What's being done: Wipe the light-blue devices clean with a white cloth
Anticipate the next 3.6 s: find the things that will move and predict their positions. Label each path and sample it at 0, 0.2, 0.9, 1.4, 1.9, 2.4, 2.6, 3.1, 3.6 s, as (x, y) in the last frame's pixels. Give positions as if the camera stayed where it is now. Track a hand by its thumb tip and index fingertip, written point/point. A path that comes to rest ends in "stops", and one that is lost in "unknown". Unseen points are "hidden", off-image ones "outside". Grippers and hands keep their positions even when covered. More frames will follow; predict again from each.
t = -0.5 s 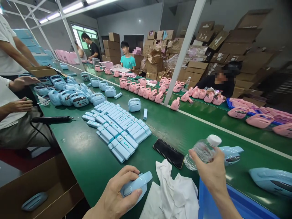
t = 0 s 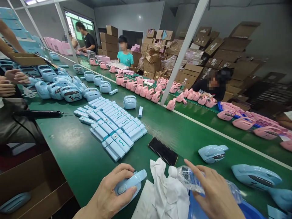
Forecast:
white cloth: (168, 193) (168, 193) (168, 193) (168, 193) (168, 193) (166, 187) (161, 183) (161, 184) hidden
clear water bottle with white cap: (198, 182) (197, 185) (213, 168) (200, 153) stops
left hand: (133, 185)/(134, 185) (133, 186)/(134, 186) (136, 184)/(136, 183) (136, 186)/(136, 185) (135, 188)/(136, 185) (135, 187)/(139, 183) (138, 189)/(142, 183) (138, 187)/(144, 179) (138, 184)/(146, 178)
right hand: (201, 186)/(187, 162) (201, 190)/(181, 166) (200, 171)/(209, 154) (193, 154)/(210, 150) (163, 179)/(160, 159) (171, 168)/(176, 175) (162, 171)/(165, 167) (148, 183)/(145, 177) unknown

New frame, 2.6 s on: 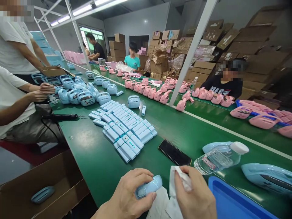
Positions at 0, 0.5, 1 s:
left hand: (151, 193)/(155, 187) (151, 190)/(157, 183) (151, 188)/(158, 181)
right hand: (175, 175)/(178, 172) (161, 187)/(158, 181) unknown

